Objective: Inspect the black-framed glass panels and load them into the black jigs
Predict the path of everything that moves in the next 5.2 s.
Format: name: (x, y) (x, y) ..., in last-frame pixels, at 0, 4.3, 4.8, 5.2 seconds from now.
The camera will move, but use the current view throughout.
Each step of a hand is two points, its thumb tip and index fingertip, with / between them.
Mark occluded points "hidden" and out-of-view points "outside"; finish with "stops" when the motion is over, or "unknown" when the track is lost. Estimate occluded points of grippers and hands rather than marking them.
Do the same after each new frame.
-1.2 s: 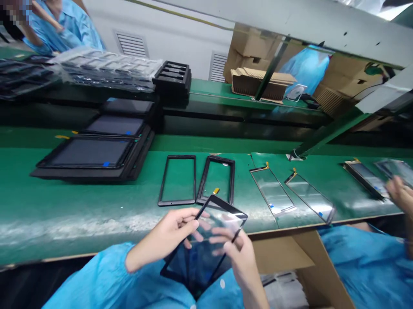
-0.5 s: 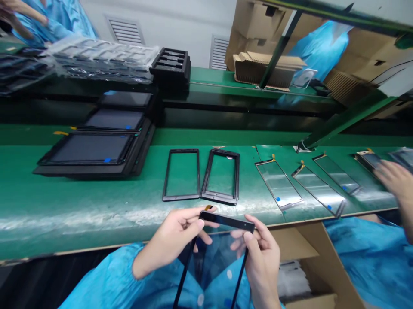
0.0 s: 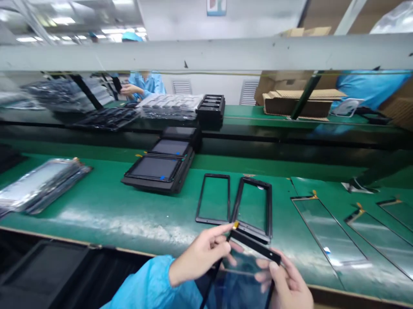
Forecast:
black plastic frame: (214, 198) (214, 198) (208, 196) (207, 192)
glass panel with yellow ribbon: (329, 232) (329, 232) (329, 232) (340, 269)
left hand: (235, 245)/(237, 227) (177, 134)/(175, 130) (209, 175)/(207, 171) (208, 166)/(205, 166)

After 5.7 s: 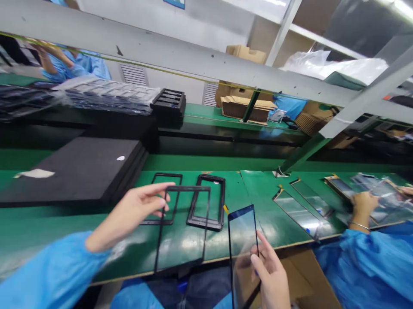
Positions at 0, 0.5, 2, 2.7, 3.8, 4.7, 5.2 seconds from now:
black plastic frame: (184, 227) (200, 250) (208, 255) (206, 274) (203, 258) (200, 277) (206, 278)
glass panel with yellow ribbon: (245, 257) (212, 261) (208, 257) (207, 273) (205, 256) (202, 276) (208, 276)
left hand: (169, 200)/(173, 185) (185, 224)/(189, 206) (191, 225)/(192, 208) (190, 240)/(193, 225) (188, 231)/(180, 222) (204, 252)/(213, 242) (198, 246)/(202, 239)
right hand: (257, 250)/(259, 234) (226, 252)/(232, 232) (223, 254)/(231, 233) (234, 235)/(229, 233) (246, 240)/(237, 246) (226, 246)/(217, 240) (239, 240)/(228, 248)

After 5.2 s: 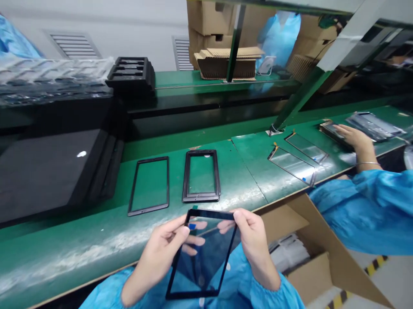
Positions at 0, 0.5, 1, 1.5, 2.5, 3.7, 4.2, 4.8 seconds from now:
black plastic frame: (202, 253) (204, 249) (203, 234) (199, 246) (27, 179) stops
glass panel with yellow ribbon: (202, 253) (204, 249) (203, 234) (199, 246) (27, 179) stops
black plastic frame: (150, 185) (150, 185) (150, 185) (150, 185) (150, 185) (161, 214) (199, 229) (207, 238)
glass panel with yellow ribbon: (292, 164) (292, 164) (292, 164) (292, 164) (292, 164) hidden (198, 257) (185, 262)
left hand: (191, 224)/(198, 215) (199, 239)/(203, 207) (175, 213)/(176, 207) (194, 230)/(203, 224) outside (130, 194)/(132, 177) (167, 219)/(169, 199) (171, 222)/(175, 199)
right hand: (233, 208)/(224, 217) (208, 225)/(203, 230) (238, 211)/(235, 201) (216, 227)/(214, 218) (255, 183)/(252, 179) unknown

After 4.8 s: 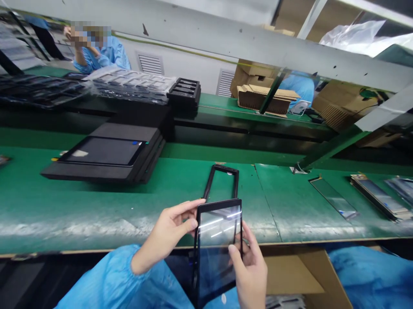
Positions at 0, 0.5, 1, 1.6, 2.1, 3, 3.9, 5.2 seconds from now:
black plastic frame: (218, 251) (218, 248) (216, 255) (212, 265) (210, 250) (213, 250) (210, 260) (214, 248)
glass panel with yellow ribbon: (219, 252) (218, 243) (220, 247) (228, 253) (224, 242) (225, 236) (227, 246) (231, 236)
left hand: (202, 219)/(205, 201) (201, 217)/(203, 200) (204, 224)/(204, 209) (199, 231)/(202, 218) (201, 220)/(201, 209) (201, 220)/(202, 197) (214, 229)/(215, 218) (202, 221)/(200, 211)
right hand: (233, 243)/(242, 225) (230, 241)/(241, 223) (240, 236)/(246, 218) (242, 229)/(236, 227) (252, 230)/(242, 242) (248, 239)/(246, 234) (251, 230)/(236, 232) (258, 241)/(255, 229)

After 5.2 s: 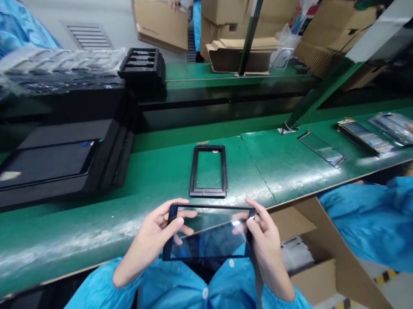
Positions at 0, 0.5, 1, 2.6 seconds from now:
black plastic frame: (209, 232) (212, 244) (211, 200) (45, 113)
glass panel with yellow ribbon: (209, 232) (212, 244) (211, 200) (45, 113)
left hand: (186, 213)/(185, 202) (202, 223)/(210, 209) (165, 203)/(153, 175) outside
right hand: (250, 215)/(247, 202) (240, 221)/(238, 216) (248, 202)/(246, 194) (231, 191)/(229, 185)

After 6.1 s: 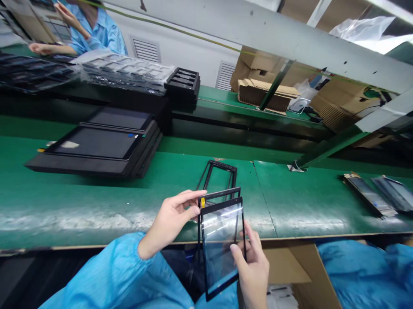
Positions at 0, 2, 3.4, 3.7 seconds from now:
black plastic frame: (219, 233) (215, 238) stops
right hand: (236, 242)/(245, 222) (232, 248)/(244, 232) unknown

